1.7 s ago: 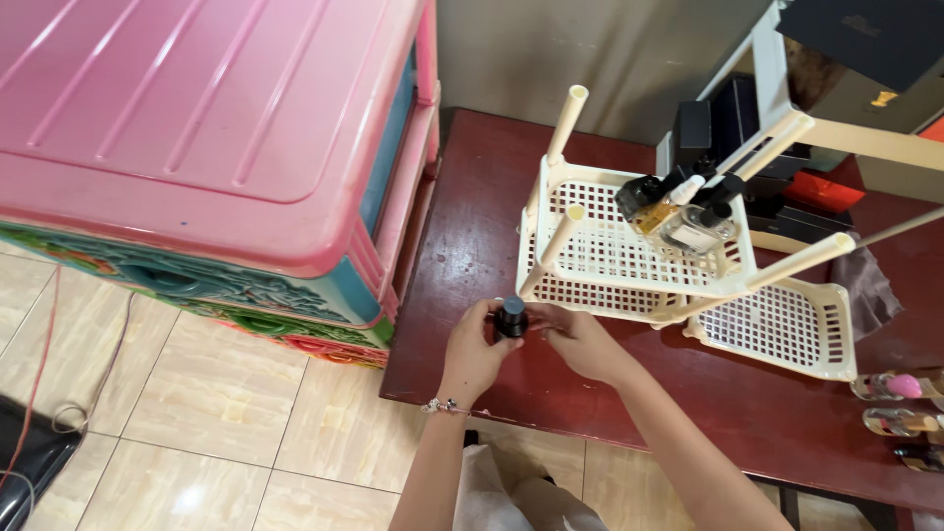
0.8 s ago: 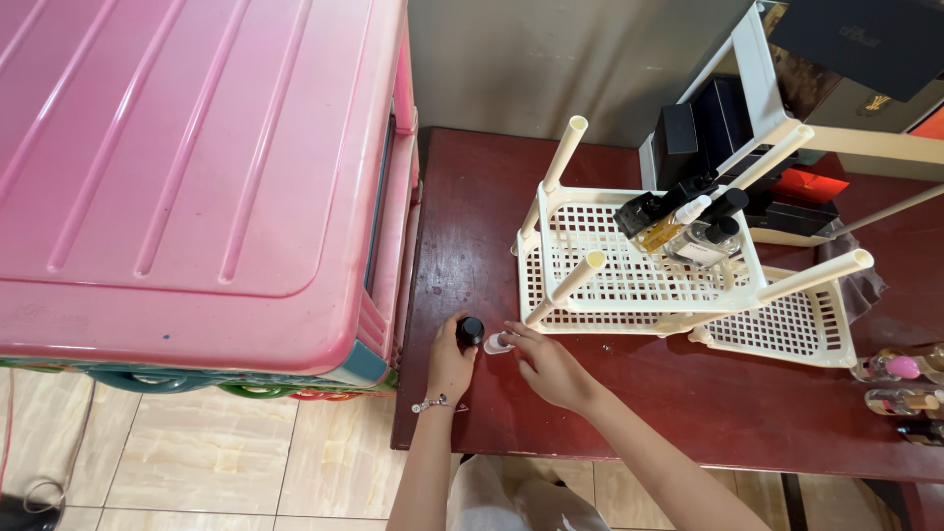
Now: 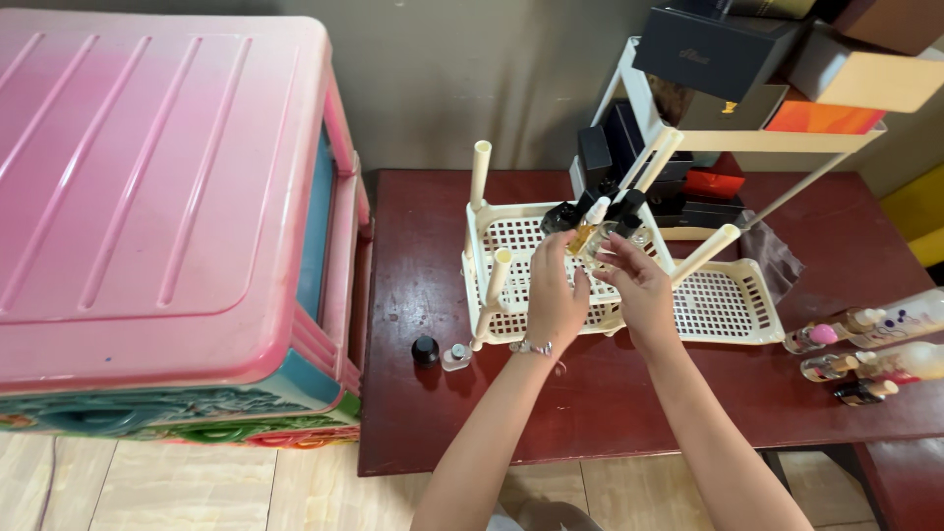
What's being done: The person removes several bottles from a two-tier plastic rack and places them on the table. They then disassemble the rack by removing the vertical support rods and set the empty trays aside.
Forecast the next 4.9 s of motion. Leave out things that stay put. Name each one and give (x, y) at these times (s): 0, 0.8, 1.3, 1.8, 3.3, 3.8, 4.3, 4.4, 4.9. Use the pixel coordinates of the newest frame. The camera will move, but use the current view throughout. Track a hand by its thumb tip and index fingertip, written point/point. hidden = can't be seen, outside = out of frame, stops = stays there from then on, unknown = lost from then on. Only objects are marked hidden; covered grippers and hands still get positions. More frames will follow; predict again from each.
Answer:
amber spray bottle with white cap: (587, 227) (593, 236) (577, 304) (504, 366) (400, 374) stops
clear square perfume bottle with black cap: (614, 237) (614, 237) (614, 237) (614, 237) (614, 237) (624, 243) (618, 257) (612, 259) (499, 351)
left hand: (580, 270)/(571, 233) (598, 249)/(587, 226) (578, 308)/(564, 280) (500, 367)/(490, 343) (510, 351)/(505, 318) (614, 266)/(606, 222) (610, 265)/(605, 229) (608, 272)/(598, 239) (487, 363)/(475, 335)
right hand: (612, 270)/(609, 236) (619, 265)/(607, 242) (609, 305)/(593, 290) (538, 364)/(517, 347) (527, 321)/(517, 303) (619, 279)/(652, 228) (626, 280)/(639, 242) (621, 276)/(638, 246) (521, 363)/(521, 334)

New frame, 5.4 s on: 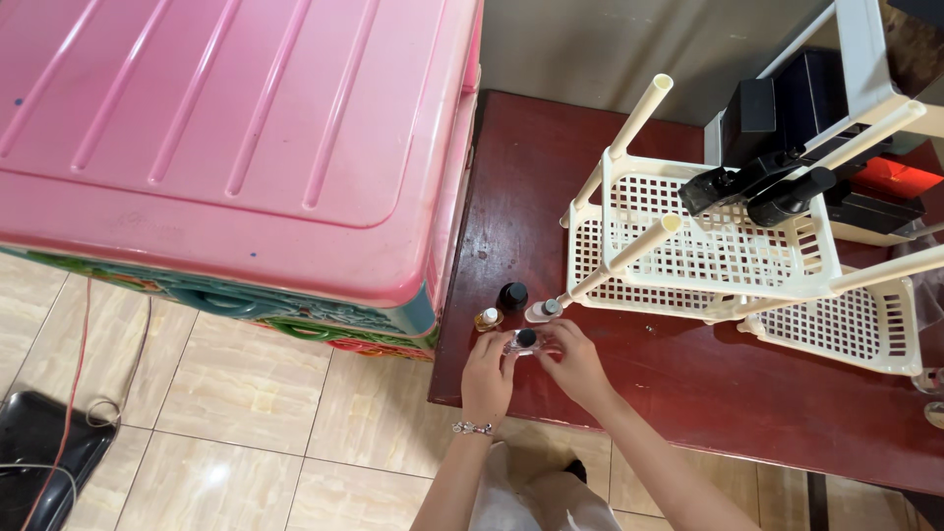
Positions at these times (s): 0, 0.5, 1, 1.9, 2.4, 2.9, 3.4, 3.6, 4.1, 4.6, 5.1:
tall black cylindrical bottle: (789, 196) (789, 196) (798, 201) (765, 237) (707, 292) (504, 342) (478, 344) (479, 350) stops
left hand: (514, 353)/(511, 333) (577, 349)/(580, 329) (760, 264)/(774, 224) (757, 261)/(763, 212) (716, 333)/(704, 275) (522, 363)/(498, 323) (490, 359)/(470, 328) (494, 357)/(460, 321) (683, 325)/(699, 283) (706, 223)/(698, 163) (705, 228)/(698, 189)
right hand: (537, 352)/(535, 330) (609, 329)/(605, 309) (771, 244)/(800, 214) (769, 229)/(755, 219) (713, 285)/(712, 270) (527, 358)/(523, 325) (526, 359)/(515, 327) (531, 361)/(521, 326) (678, 291)/(684, 259) (714, 234)/(737, 193) (727, 241)/(748, 198)

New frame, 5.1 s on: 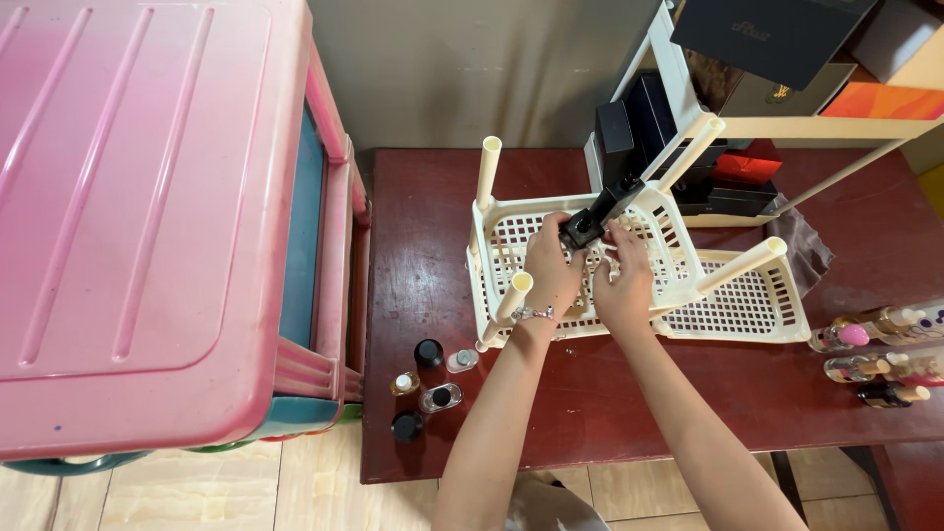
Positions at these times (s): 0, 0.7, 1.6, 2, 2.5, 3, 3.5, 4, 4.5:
small black square perfume bottle: (580, 230) (586, 287) (481, 377) (479, 387) stops
large black rectangular perfume bottle: (615, 199) (615, 199) (615, 199) (615, 199) (615, 199) (617, 213) (625, 239) (746, 360) (827, 381)
left hand: (584, 253)/(567, 219) (590, 295)/(569, 269) (473, 401)/(466, 367) (515, 375)/(515, 363) (605, 257)/(591, 216) (602, 246)/(590, 202) (633, 251)/(610, 217) (757, 367)/(725, 352) (813, 385)/(812, 363)
right hand: (606, 262)/(612, 220) (610, 315)/(605, 279) (492, 385)/(486, 359) (520, 374)/(508, 351) (635, 238)/(653, 194) (607, 240)/(617, 213) (633, 270)/(634, 237) (750, 392)/(747, 348) (811, 398)/(818, 378)

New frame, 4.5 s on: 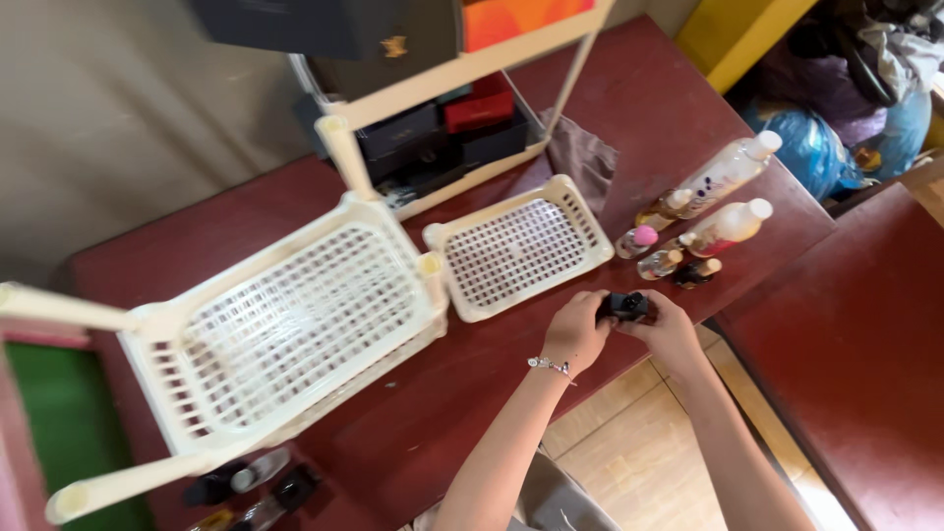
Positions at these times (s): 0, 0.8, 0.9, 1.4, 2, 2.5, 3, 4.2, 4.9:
large black rectangular perfume bottle: (625, 307) (641, 280) (646, 275) (640, 285) (633, 296) stops
cream plastic support rod: (125, 484) (125, 484) (125, 484) (125, 484) (125, 484) (125, 484) (174, 399) (194, 385) (189, 376)
left hand: (612, 320)/(607, 296) (627, 289)/(626, 263) (631, 288)/(631, 256) (574, 287)/(561, 234) (247, 420)/(197, 389) (194, 465)/(159, 465) (159, 424)/(204, 376) (214, 365)/(225, 393) (218, 359)/(229, 376)
right hand: (622, 326)/(623, 302) (637, 299)/(641, 271) (659, 293)/(659, 258) (592, 281)/(569, 248) (313, 371)/(295, 336) (269, 404)/(265, 384) (253, 419)/(231, 390) (278, 400)/(268, 381) (267, 398)/(253, 381)

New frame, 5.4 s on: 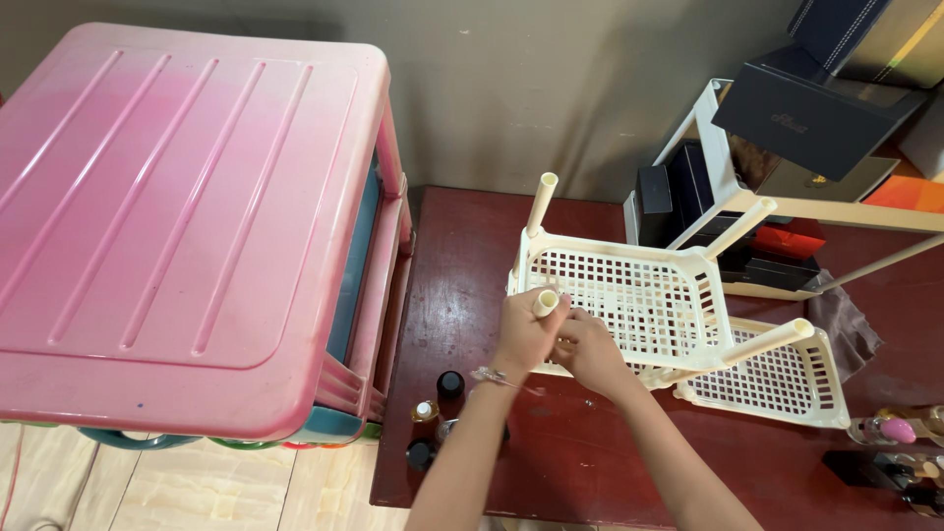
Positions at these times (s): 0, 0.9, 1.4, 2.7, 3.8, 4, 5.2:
cream plastic support rod: (544, 305) (522, 278) (614, 323) (776, 365) stops
cream plastic support rod: (765, 342) (765, 342) (765, 342) (765, 342) (763, 334) (770, 334) (806, 332)
left hand: (567, 294)/(561, 318) (549, 250)/(550, 257) (625, 302)/(618, 296) (715, 395)/(709, 368) (770, 341)/(775, 321) (780, 344)/(772, 321) (806, 341)/(789, 325)
right hand: (550, 350)/(547, 336) (540, 347)/(539, 325) (625, 362)/(615, 334) (726, 385)/(722, 369) (698, 371)/(692, 346) (699, 377)/(691, 352) (696, 375)/(688, 358)

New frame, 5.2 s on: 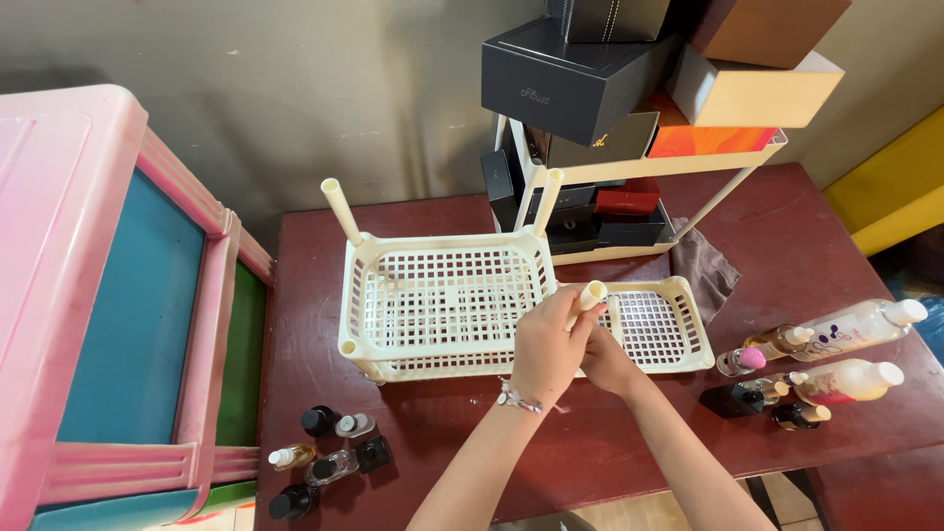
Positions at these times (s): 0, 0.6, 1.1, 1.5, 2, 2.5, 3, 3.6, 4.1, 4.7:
cream plastic support rod: (584, 302) (594, 307) (618, 333) (621, 329) (621, 329) hidden hidden hidden hidden hidden
cream two-tier plastic rack: (447, 304) (447, 304) (447, 304) (447, 304) (442, 308) (468, 321) (471, 319) (475, 330) stops
left hand: (601, 308)/(585, 296) (603, 278)/(589, 271) (613, 351)/(595, 320) (618, 374)/(617, 347) (514, 357)/(501, 328) (522, 366)/(526, 360) (543, 292)/(532, 269) (561, 228)/(558, 206) (566, 223)/(558, 211) (567, 223)/(551, 220)
right hand: (566, 352)/(557, 337) (616, 374)/(601, 316) (622, 352)/(615, 340) (637, 326)/(634, 318) (539, 357)/(535, 324) (568, 362)/(564, 337) (548, 243)/(555, 224) (551, 253)/(549, 241) stops

